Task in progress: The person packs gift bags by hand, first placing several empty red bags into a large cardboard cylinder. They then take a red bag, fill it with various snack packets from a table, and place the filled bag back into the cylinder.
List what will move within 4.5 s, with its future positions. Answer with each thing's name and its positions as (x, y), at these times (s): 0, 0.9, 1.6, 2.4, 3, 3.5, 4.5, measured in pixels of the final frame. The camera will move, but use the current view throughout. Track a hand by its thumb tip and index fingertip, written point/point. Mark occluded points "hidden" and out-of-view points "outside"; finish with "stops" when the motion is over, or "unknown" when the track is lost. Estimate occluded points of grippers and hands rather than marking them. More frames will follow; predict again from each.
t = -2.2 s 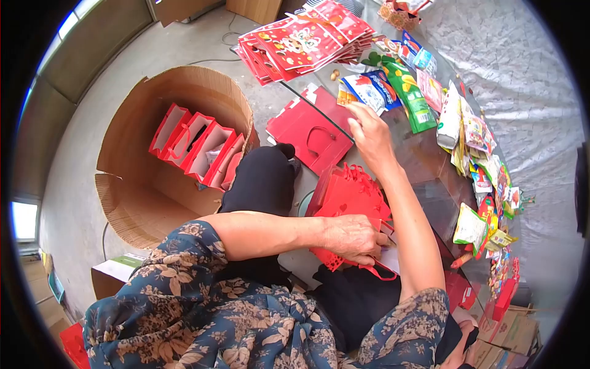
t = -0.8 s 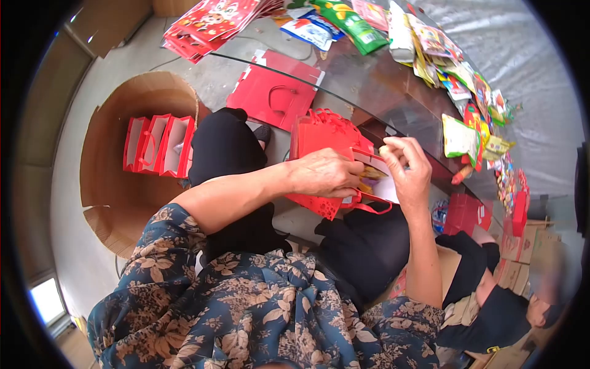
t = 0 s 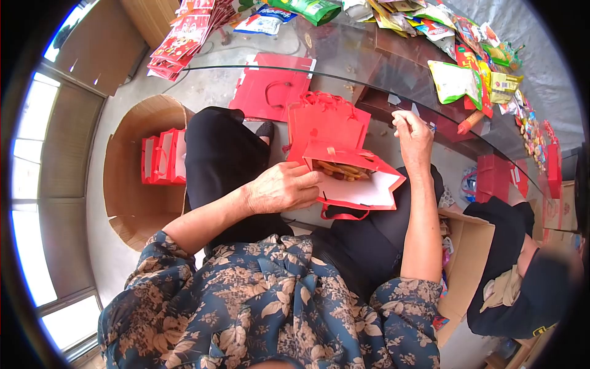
red paper gift bag: (352, 180) (346, 150) (163, 37) (111, 207) (144, 204) (147, 202) (165, 207)
small orange-yellow snack packet: (341, 170) (343, 135) hidden hidden hidden hidden (162, 198)
left hand: (307, 199)/(310, 192) (318, 151)/(311, 144) (115, 64)/(107, 62) (100, 199)/(101, 202) (129, 200)/(127, 203) (141, 205)/(137, 207) (152, 213)/(154, 205)
right hand: (397, 117)/(395, 113) (402, 111)/(398, 108) (410, 115)/(407, 114) (408, 117)/(404, 115) (398, 124)/(395, 123) (394, 126)/(392, 125) (391, 126)/(389, 125)

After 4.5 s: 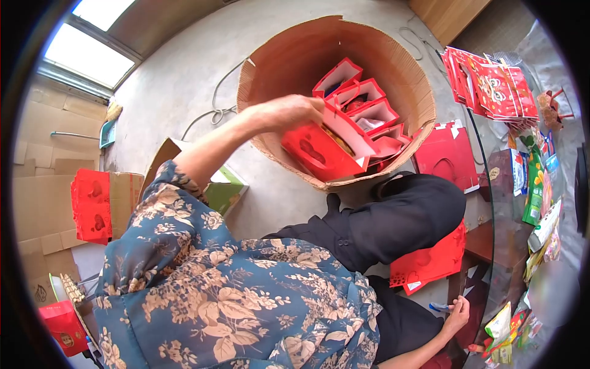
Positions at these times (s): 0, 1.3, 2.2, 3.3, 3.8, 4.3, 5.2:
red paper gift bag: (327, 146) hidden (337, 164) stops
red paper gift bag: (431, 258) (431, 258) (421, 244) (443, 271) (445, 280) (448, 276) (457, 284)
left hand: (307, 128)/(318, 126) (475, 246)/(476, 247) (413, 228)/(419, 214) (435, 246)/(439, 244) (437, 251)/(441, 250) (432, 241)/(439, 239) (460, 270)/(483, 270)
right hand: (460, 300)/(459, 297) (454, 301)/(452, 300) (454, 298)/(453, 296) (459, 300)/(470, 298) (468, 303)/(472, 303) (466, 309)/(471, 312) (458, 304)/(461, 304)

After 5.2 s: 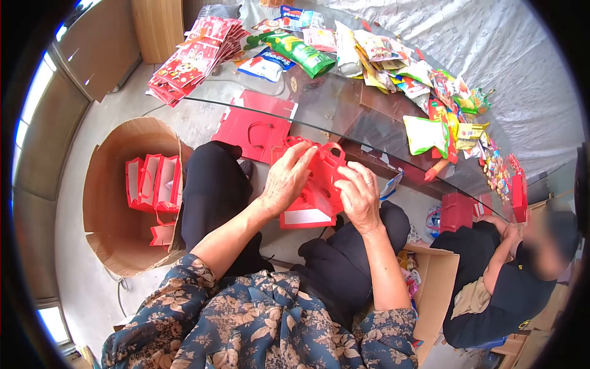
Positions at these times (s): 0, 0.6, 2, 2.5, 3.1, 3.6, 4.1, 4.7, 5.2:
red paper gift bag: (321, 180) (326, 183) (328, 186) (318, 187) (355, 198) (351, 194) (331, 179) (332, 182) (334, 185)
long wooden stick: (437, 169) (437, 169) (437, 169) (437, 169) (437, 169) (437, 169) (448, 168) (459, 168) (479, 173)
left hand: (306, 173)/(315, 149) (306, 177)/(319, 167) (317, 199)/(318, 193) (323, 204)/(329, 175) (329, 247)/(332, 242) (316, 238)/(317, 231) (318, 189)/(317, 178) stops
right hand: (341, 187)/(342, 184) (342, 195)/(346, 181) (362, 188)/(361, 175) (344, 196)/(341, 186) (340, 207)/(336, 193) (344, 195)/(341, 185) (428, 158)/(427, 152) (444, 174)/(444, 177) (458, 200)/(459, 202)

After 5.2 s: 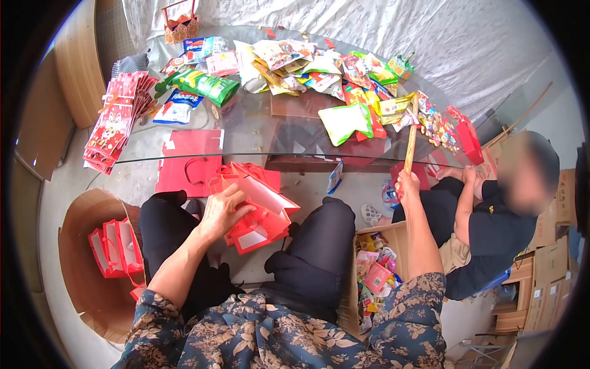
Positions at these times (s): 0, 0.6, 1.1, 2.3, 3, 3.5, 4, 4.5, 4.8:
red paper gift bag: (261, 203) (259, 203) (254, 200) (254, 202) (267, 171) (269, 166) (266, 168) (270, 170) (270, 172)
long wooden stick: (412, 138) (419, 86) (321, 67) (316, 129) (297, 124) (363, 91) (351, 112) (351, 140) (354, 141)
white printed snack packet: (277, 53) (277, 53) (277, 53) (253, 88) (265, 130) stops
yellow and white snack packet: hidden hidden hidden (254, 115) (235, 130) stops
large green snack pouch: (205, 86) (205, 86) (205, 86) (189, 98) stops
blue and white snack packet: (178, 107) (178, 107) (178, 107) (158, 115) stops
long white snack pouch: (248, 66) (248, 66) (248, 66) (220, 82) stops
small yellow snack packet: (395, 108) (395, 108) (395, 108) (395, 108) (395, 108) (395, 122) (395, 137) (394, 153) (398, 154)
left hand: (251, 210)/(246, 201) (249, 211)/(246, 201) (249, 207)/(241, 200) (250, 212)/(243, 204) (259, 175)/(250, 170) stops
right hand: (400, 171)/(401, 172) (406, 133)/(408, 131) (356, 114)/(356, 91) (363, 180)/(358, 146) (352, 199)/(353, 166) (385, 149)/(392, 128) (378, 153)/(381, 133) (376, 192)/(380, 166) (378, 208)/(384, 181)

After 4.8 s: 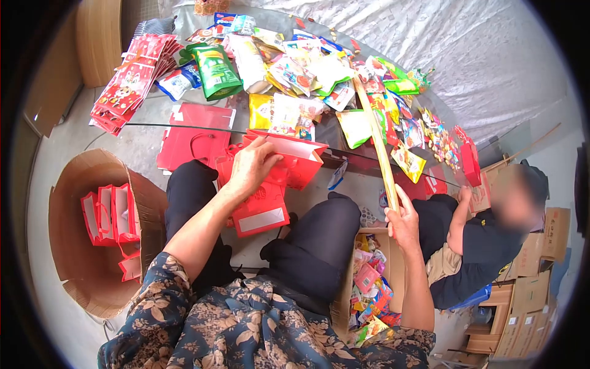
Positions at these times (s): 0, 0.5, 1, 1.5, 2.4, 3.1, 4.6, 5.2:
red paper gift bag: (290, 159) (289, 159) (288, 163) (288, 164) (286, 166) (267, 174) (265, 187) (263, 186)
long wooden stick: (378, 143) (408, 144) (422, 195) (406, 184) hidden (389, 176) stops
yellow and white snack packet: (261, 112) (261, 112) (261, 112) (261, 112) (261, 112) (261, 112) (261, 112) (275, 113)
small yellow snack packet: (408, 162) (408, 162) (408, 162) (406, 157) (396, 151) stops
left hand: (279, 158)/(272, 154) (277, 160)/(271, 155) (277, 163)/(271, 158) (276, 164)/(271, 158) (278, 171)/(272, 165) (259, 183)/(256, 177) (256, 199)/(255, 192) (257, 196)/(255, 190)
right hand: (386, 210)/(395, 185) (395, 223)/(408, 203) (392, 244)/(407, 235) (386, 221)/(399, 211) (380, 158)/(380, 150) (314, 130)/(316, 132) (305, 136)/(307, 124) (312, 123)/(318, 130)

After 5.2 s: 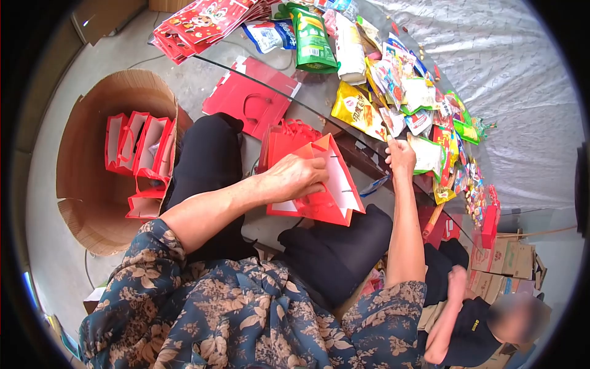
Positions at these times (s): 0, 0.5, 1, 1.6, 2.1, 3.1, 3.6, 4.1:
red paper gift bag: (327, 182) (326, 183) (326, 189) (313, 190) (322, 191) (331, 189) stops
yellow and white snack packet: (360, 112) (361, 112) (383, 176) (344, 186) (323, 202) hidden hidden hidden
white and lime-green snack packet: (427, 156) (427, 156) (427, 156) (427, 156) (427, 156) (426, 158) (426, 157) (388, 178)
left hand: (318, 189)/(318, 182) (317, 188)/(316, 181) (308, 191)/(308, 187) (299, 199)/(297, 192) (304, 195)/(307, 189) (311, 191)/(311, 182) stops
right hand: (388, 135)/(388, 144) (388, 127)/(386, 121) (413, 193)/(413, 195) (354, 205)/(354, 207) (356, 203)/(351, 197) (423, 165)/(415, 169) (439, 164)/(432, 165) (407, 201)/(407, 191)

